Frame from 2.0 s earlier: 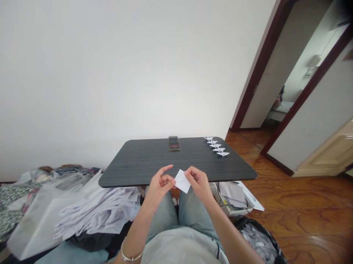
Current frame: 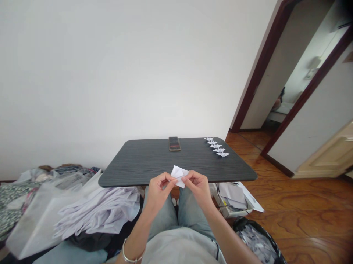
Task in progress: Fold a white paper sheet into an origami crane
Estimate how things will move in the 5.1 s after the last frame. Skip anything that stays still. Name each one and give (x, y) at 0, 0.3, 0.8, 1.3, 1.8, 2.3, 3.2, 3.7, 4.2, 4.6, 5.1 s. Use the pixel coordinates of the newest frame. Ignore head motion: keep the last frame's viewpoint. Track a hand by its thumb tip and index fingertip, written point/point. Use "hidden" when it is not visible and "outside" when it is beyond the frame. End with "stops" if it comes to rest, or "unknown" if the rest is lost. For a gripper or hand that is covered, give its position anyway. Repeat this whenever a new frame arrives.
left hand: (178, 180)/(176, 185) (177, 178)/(175, 181) (178, 177)/(175, 174) (177, 177)/(176, 173) (180, 176)/(176, 174) (179, 176)/(177, 173) (182, 176)/(178, 172) (180, 176)/(178, 172) (180, 175)/(177, 179) (179, 176)/(177, 178) (180, 176)/(174, 170)
right hand: (182, 177)/(185, 184) (183, 176)/(186, 183) (183, 175)/(187, 182) (184, 174)/(187, 181) (183, 175)/(187, 181) (182, 174)/(187, 180) (183, 174)/(188, 176) (183, 175)/(186, 181) (181, 176)/(182, 183) (181, 177)/(185, 185) (180, 179)/(185, 186)

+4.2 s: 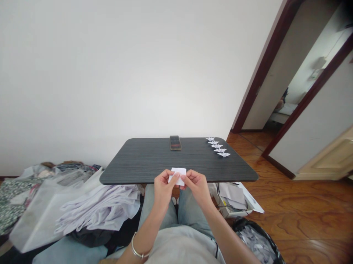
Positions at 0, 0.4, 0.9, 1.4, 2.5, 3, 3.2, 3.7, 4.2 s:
left hand: (181, 174)/(178, 178) (180, 175)/(177, 177) (180, 175)/(174, 169) (183, 178)/(176, 168) (182, 186)/(174, 164) (177, 181)/(175, 164) (183, 180)/(177, 166) (183, 180)/(175, 165) (182, 183)/(174, 165)
right hand: (181, 175)/(183, 182) (182, 176)/(185, 184) (181, 178)/(186, 185) (182, 178)/(188, 184) (185, 174)/(190, 182) (186, 173)/(190, 181) (184, 174)/(188, 182) (180, 182)/(184, 185) (183, 180)/(183, 187)

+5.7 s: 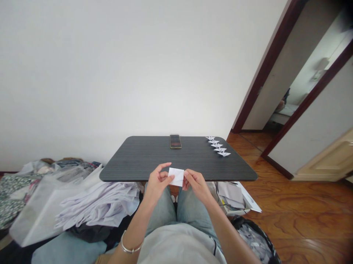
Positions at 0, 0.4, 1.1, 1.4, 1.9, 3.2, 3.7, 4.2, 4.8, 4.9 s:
folded white paper: (176, 177) (179, 179) (180, 179) (178, 174) (181, 170) stops
left hand: (176, 175)/(171, 164) (180, 179)/(176, 166) (177, 178)/(176, 179) (174, 176)/(175, 175) (174, 176)/(175, 175) (177, 174)/(176, 178) (171, 170)/(175, 170) (177, 176)/(175, 178) stops
right hand: (184, 172)/(184, 183) (181, 175)/(184, 182) (183, 174)/(182, 177) (182, 176)/(181, 173) (183, 179)/(182, 178) (184, 172)/(186, 178) (184, 172)/(186, 179) (184, 171)/(186, 177) stops

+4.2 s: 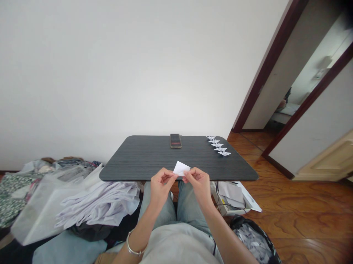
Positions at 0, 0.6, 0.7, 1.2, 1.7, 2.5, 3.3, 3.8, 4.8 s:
right hand: (184, 171)/(186, 177) (183, 170)/(187, 177) (183, 170)/(188, 176) (182, 171)/(186, 174) (185, 171)/(189, 170) (182, 173)/(186, 179) (184, 172)/(187, 177) (184, 172)/(186, 176) (182, 173)/(184, 178)

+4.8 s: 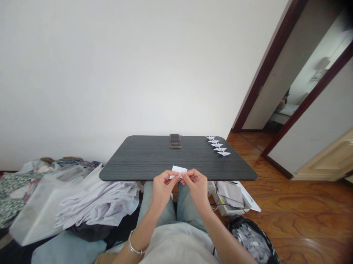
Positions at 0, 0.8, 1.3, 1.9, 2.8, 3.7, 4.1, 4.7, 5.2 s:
left hand: (181, 176)/(180, 175) (178, 175)/(176, 173) (180, 179)/(177, 175) (176, 176)/(174, 172) (179, 176)/(176, 171) (179, 178)/(175, 169) (174, 178)/(175, 166) (174, 180)/(173, 164) (174, 174)/(173, 172)

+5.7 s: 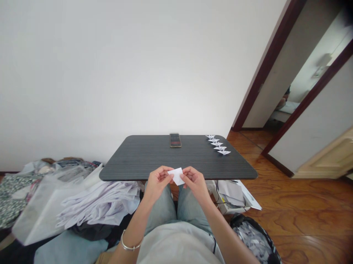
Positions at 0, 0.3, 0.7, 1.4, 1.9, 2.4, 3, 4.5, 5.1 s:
left hand: (175, 175)/(174, 172) (177, 176)/(174, 174) (175, 176)/(174, 173) (177, 178)/(178, 177) (176, 178)/(175, 181) (178, 175)/(177, 180) (177, 174)/(175, 177) stops

